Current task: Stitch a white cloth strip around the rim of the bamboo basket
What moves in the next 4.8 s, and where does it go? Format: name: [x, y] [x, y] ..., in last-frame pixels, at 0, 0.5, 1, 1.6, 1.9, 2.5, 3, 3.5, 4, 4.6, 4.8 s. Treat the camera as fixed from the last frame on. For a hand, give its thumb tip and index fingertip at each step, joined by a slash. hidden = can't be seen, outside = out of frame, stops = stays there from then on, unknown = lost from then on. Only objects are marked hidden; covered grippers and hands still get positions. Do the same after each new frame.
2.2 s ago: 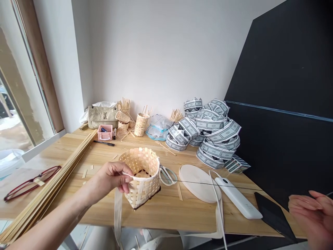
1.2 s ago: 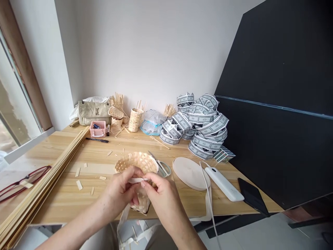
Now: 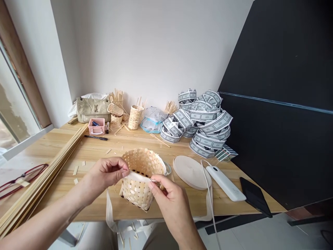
white cloth strip: [135, 176] [135, 177] [134, 179] [135, 178] [136, 179] [135, 180] [131, 185] [133, 190] [132, 189] stops
left hand: [133, 172]/[126, 176] [132, 172]/[128, 174] [130, 172]/[126, 178] [130, 172]/[124, 180] [129, 174]/[129, 180] [132, 176]/[125, 181] [125, 182]/[123, 187] [127, 183]/[123, 189] [127, 184]/[126, 187] [126, 182]/[124, 190] [126, 183]/[124, 192]
right hand: [151, 182]/[147, 186] [151, 183]/[147, 187] [150, 185]/[146, 187] [150, 184]/[145, 186] [150, 184]/[146, 188] [146, 186]/[141, 187] [143, 191]/[138, 194] [143, 194]/[138, 198] [143, 196]/[140, 189] [139, 190]/[131, 193] [140, 190]/[132, 193]

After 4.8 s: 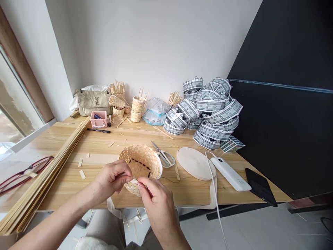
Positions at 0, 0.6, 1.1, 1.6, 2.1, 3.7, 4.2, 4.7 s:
white cloth strip: [134, 181] [134, 181] [135, 181] [140, 183] [139, 182] hidden hidden [145, 185]
left hand: [130, 174]/[128, 182] [129, 175]/[129, 185] [132, 179]/[135, 186] [134, 180]/[131, 187] [134, 180]/[141, 182] unknown
right hand: [144, 181]/[136, 184] [143, 181]/[136, 186] [143, 181]/[137, 188] [145, 185]/[140, 178] [145, 183]/[139, 185] unknown

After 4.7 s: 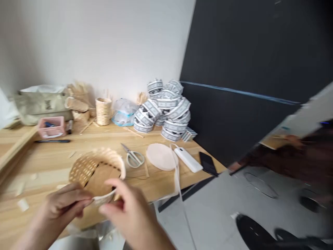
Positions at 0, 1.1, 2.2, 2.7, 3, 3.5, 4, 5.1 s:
woven bamboo basket: [98, 177] [87, 177] [101, 190] [104, 179] [99, 168] [78, 158] [79, 158] [29, 145]
white cloth strip: [101, 198] [87, 216] [89, 228] [95, 210] [90, 196] [84, 188] [80, 190] [60, 158]
needle with thread: hidden hidden hidden hidden hidden [82, 196] [91, 179] [115, 165]
right hand: [103, 207]/[103, 187] [110, 203]/[106, 211] [115, 195]/[117, 209] [103, 202]/[111, 211] [98, 195]/[90, 196] [106, 174]/[99, 178] [86, 194]/[78, 206] [146, 160]/[140, 163]

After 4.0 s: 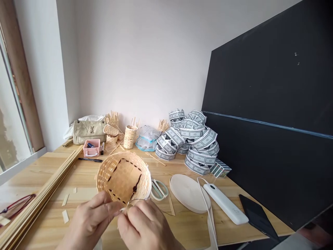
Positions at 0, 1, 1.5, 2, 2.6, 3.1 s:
woven bamboo basket: [124, 179] [93, 162] [76, 159] [109, 170] [125, 174] [125, 175]
white cloth strip: [124, 209] [108, 176] [87, 174] [101, 177] [116, 184] [117, 186]
needle with thread: [130, 200] [144, 190] [142, 199] [139, 209] [116, 203] [117, 203]
left hand: [116, 208]/[124, 209] [93, 184]/[98, 182] [78, 179]/[82, 177] [96, 182]/[99, 183] [113, 189]/[114, 189] [113, 190]/[115, 191]
right hand: [130, 214]/[123, 224] [181, 192]/[174, 194] unknown

